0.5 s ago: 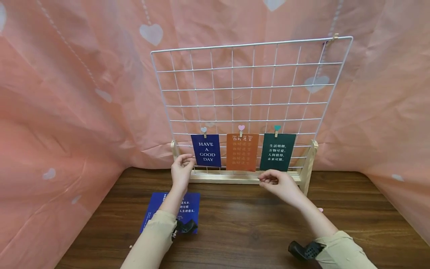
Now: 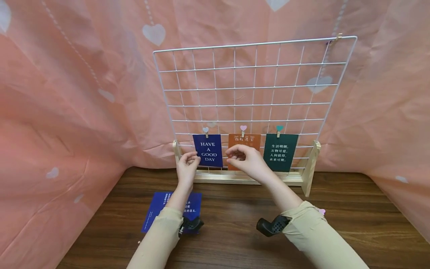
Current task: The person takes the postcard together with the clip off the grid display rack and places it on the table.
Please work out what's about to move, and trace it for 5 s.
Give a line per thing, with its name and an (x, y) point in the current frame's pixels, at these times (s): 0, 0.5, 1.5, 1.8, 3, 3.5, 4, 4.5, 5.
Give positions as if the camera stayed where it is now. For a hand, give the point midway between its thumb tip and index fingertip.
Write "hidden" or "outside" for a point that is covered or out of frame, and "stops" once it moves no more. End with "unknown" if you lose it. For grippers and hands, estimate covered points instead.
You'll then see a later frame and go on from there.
blue HAVE A GOOD DAY postcard: (208, 151) (208, 151) (208, 151) (209, 152) (207, 153) (207, 153) (207, 154) (207, 156) (207, 161)
left hand: (202, 155) (200, 153) (202, 154) (203, 155) (200, 156) (200, 156) (200, 157) (201, 159) (199, 165)
right hand: (231, 157) (216, 143) (214, 128) (213, 127) (211, 129) (209, 129) (210, 130) (213, 128) (219, 131)

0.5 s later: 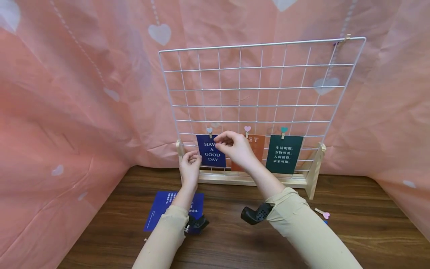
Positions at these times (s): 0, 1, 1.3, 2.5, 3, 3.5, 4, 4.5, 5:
blue HAVE A GOOD DAY postcard: (212, 152) (212, 152) (212, 152) (211, 153) (211, 153) (211, 154) (211, 156) (210, 162) (209, 170)
wooden clip with white heart: (210, 132) (210, 132) (210, 132) (210, 134) (210, 134) (210, 135) (212, 133) (217, 135) (220, 142)
left hand: (204, 154) (206, 154) (206, 156) (204, 156) (203, 156) (203, 157) (204, 160) (202, 165) (201, 175)
right hand: (219, 143) (218, 129) (217, 127) (215, 129) (213, 129) (214, 131) (217, 129) (223, 131) (228, 139)

